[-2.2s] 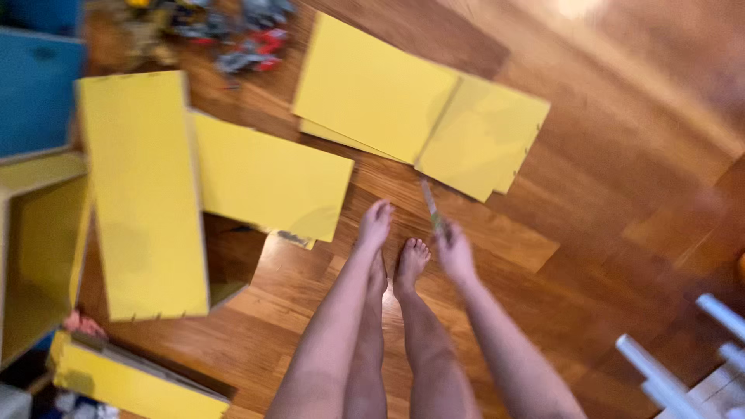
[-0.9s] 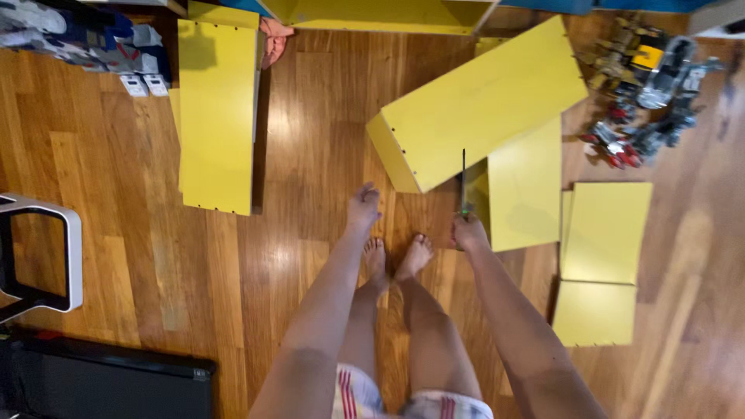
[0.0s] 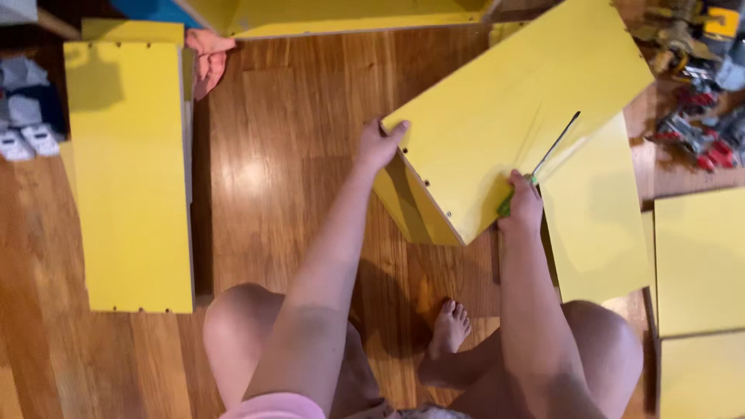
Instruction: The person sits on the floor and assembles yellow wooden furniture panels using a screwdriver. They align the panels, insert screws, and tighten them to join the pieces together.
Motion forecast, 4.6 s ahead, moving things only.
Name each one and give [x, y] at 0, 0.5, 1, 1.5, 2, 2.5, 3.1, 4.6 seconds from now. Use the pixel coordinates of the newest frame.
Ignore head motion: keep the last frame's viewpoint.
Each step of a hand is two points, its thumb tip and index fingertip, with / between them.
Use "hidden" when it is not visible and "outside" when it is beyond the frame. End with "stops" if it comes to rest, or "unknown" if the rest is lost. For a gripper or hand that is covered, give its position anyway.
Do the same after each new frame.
green-handled screwdriver: [538, 169] [543, 169] [512, 173] [436, 54] [390, 166] [371, 240] [384, 240] [406, 208]
narrow yellow wooden box: [512, 116] [525, 102] [489, 97] [324, 42] [283, 181] stops
left hand: [407, 122]/[394, 119] [376, 128]/[371, 120] [297, 201]/[299, 194] [281, 188]/[284, 187] [286, 186]/[273, 165] [396, 216]/[398, 207] [398, 220]/[403, 214] [405, 211]/[405, 200]
right hand: [515, 170]/[513, 174] [511, 171]/[504, 174] [462, 205]/[459, 210] [413, 111]/[420, 121] [421, 175]/[426, 149] [357, 212]/[349, 209] [382, 217]/[366, 217] [395, 186]/[414, 175]

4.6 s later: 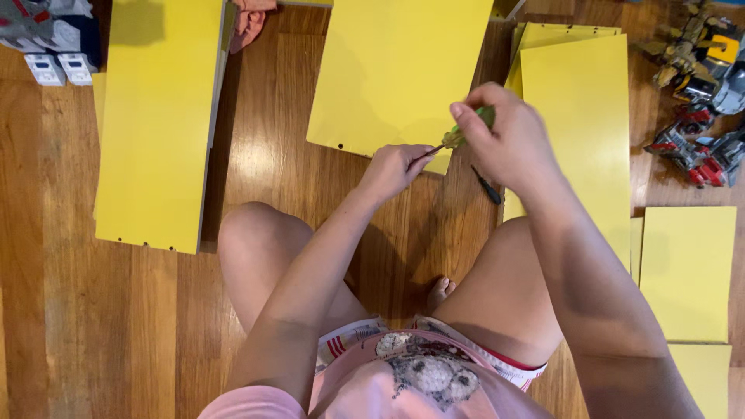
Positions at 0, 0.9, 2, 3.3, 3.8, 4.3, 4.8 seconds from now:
green-handled screwdriver: [455, 135] [485, 29] outside outside outside outside outside
left hand: [431, 159]/[432, 150] [444, 18]/outside outside outside outside outside outside
right hand: [456, 109]/[468, 109] [513, 61]/[511, 50] outside outside outside outside outside

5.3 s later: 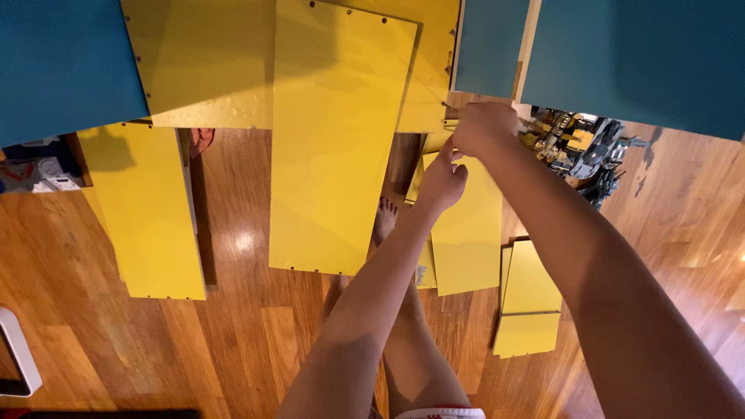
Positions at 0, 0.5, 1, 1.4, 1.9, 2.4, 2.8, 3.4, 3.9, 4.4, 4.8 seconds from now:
green-handled screwdriver: [458, 111] [460, 127] [463, 136] [461, 135] [460, 133] [458, 128] [453, 123] [430, 134] [418, 129] [395, 164] [385, 171]
narrow yellow wooden box: [338, 137] [338, 137] [338, 137] [338, 137] [338, 137] [338, 137] [338, 137] [338, 137] [331, 166] [323, 183] [316, 184]
large yellow wooden cabinet: [265, 61] [265, 61] [265, 61] [265, 61] [265, 61] [265, 61] [265, 61] [265, 61] [265, 61] [236, 155] [232, 159]
left hand: [459, 169]/[452, 134] [477, 174]/[468, 135] [475, 170]/[473, 141] [476, 167]/[471, 141] [480, 164]/[475, 155] [484, 159]/[476, 157] [481, 170]/[471, 158] [367, 193]/[345, 178] [284, 203]/[273, 202] [262, 207]/[263, 213] [260, 222]/[249, 222]
right hand: [466, 142]/[479, 133] [475, 136]/[469, 129] [479, 140]/[469, 133] [477, 138]/[465, 132] [479, 140]/[465, 131] [470, 139]/[471, 146] [467, 140]/[470, 137] [426, 168]/[428, 164] [409, 136]/[401, 137] [385, 174]/[378, 175] [376, 182]/[369, 182]

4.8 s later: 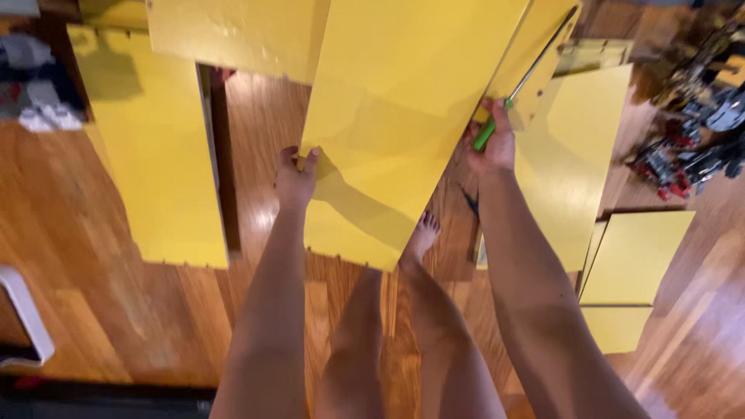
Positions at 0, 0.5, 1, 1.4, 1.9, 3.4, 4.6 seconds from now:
green-handled screwdriver: [519, 85] [466, 172] [422, 228] [455, 280] [456, 286] [460, 283] hidden
narrow yellow wooden box: [398, 105] [382, 134] [362, 162] [353, 177] stops
large yellow wooden cabinet: [291, 35] [272, 91] [412, 257] outside stops
left hand: [314, 154]/[295, 155] [265, 167]/[251, 175] [355, 203]/[336, 166] [430, 292]/[434, 259] [467, 307]/[465, 277] [467, 289]/[466, 263] [499, 296]/[484, 270]
right hand: [502, 101]/[484, 105] [443, 179]/[435, 179] [399, 224]/[391, 228] [454, 305]/[462, 284] [467, 314]/[469, 291] [472, 308]/[476, 298] [449, 371]/[472, 360]

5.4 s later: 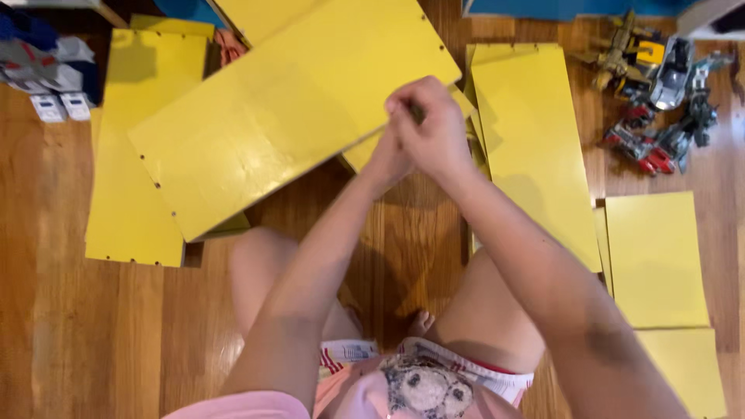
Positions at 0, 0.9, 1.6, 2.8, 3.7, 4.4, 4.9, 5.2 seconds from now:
green-handled screwdriver: [416, 112] [427, 116] hidden hidden [434, 126] [444, 245] [421, 199] [429, 190]
small black screwdriver: [421, 233] [421, 233] [421, 233] [421, 233] [421, 233] [421, 233] [442, 187] [450, 197]
left hand: [432, 146]/[431, 124] [429, 152]/[432, 142] [429, 150]/[433, 148] [430, 153]/[432, 145] [429, 155]/[433, 133] [442, 230]/[454, 216] [413, 243]/[418, 221] [423, 222]/[427, 212]
right hand: [392, 108]/[397, 106] [407, 97]/[415, 129] [418, 98]/[420, 128] [413, 106]/[420, 137] [408, 108]/[413, 135] [435, 240]/[436, 234] [449, 202]/[454, 192] [452, 202]/[455, 202]

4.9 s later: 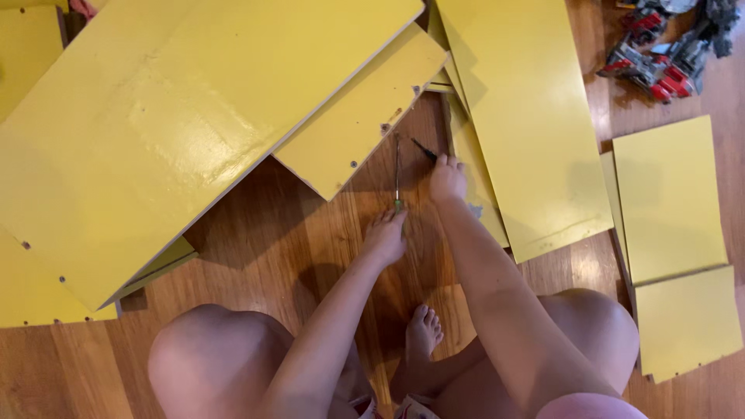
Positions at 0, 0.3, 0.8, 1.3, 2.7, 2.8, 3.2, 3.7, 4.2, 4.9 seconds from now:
green-handled screwdriver: [398, 184] [396, 182] [389, 240] stops
small black screwdriver: [427, 152] [436, 168] [400, 145] [416, 199] [408, 200] [404, 178] [373, 182] [363, 185] [364, 180] hidden
left hand: [400, 240]/[402, 209] [402, 221]/[406, 206] [379, 185]/[374, 148] [361, 187]/[370, 163] [338, 185]/[349, 178] [335, 182]/[343, 176] [337, 189]/[335, 181] [336, 188]/[333, 183] [339, 190]/[335, 185] [384, 172]/[383, 167]
right hand: [439, 170]/[444, 155] [441, 176]/[446, 173] [413, 137]/[412, 124] [434, 200]/[442, 186] [428, 193]/[437, 168] [420, 176]/[427, 150] [389, 174]/[382, 150] [384, 178]/[376, 155] [382, 172]/[401, 156] [364, 152]/[413, 164]

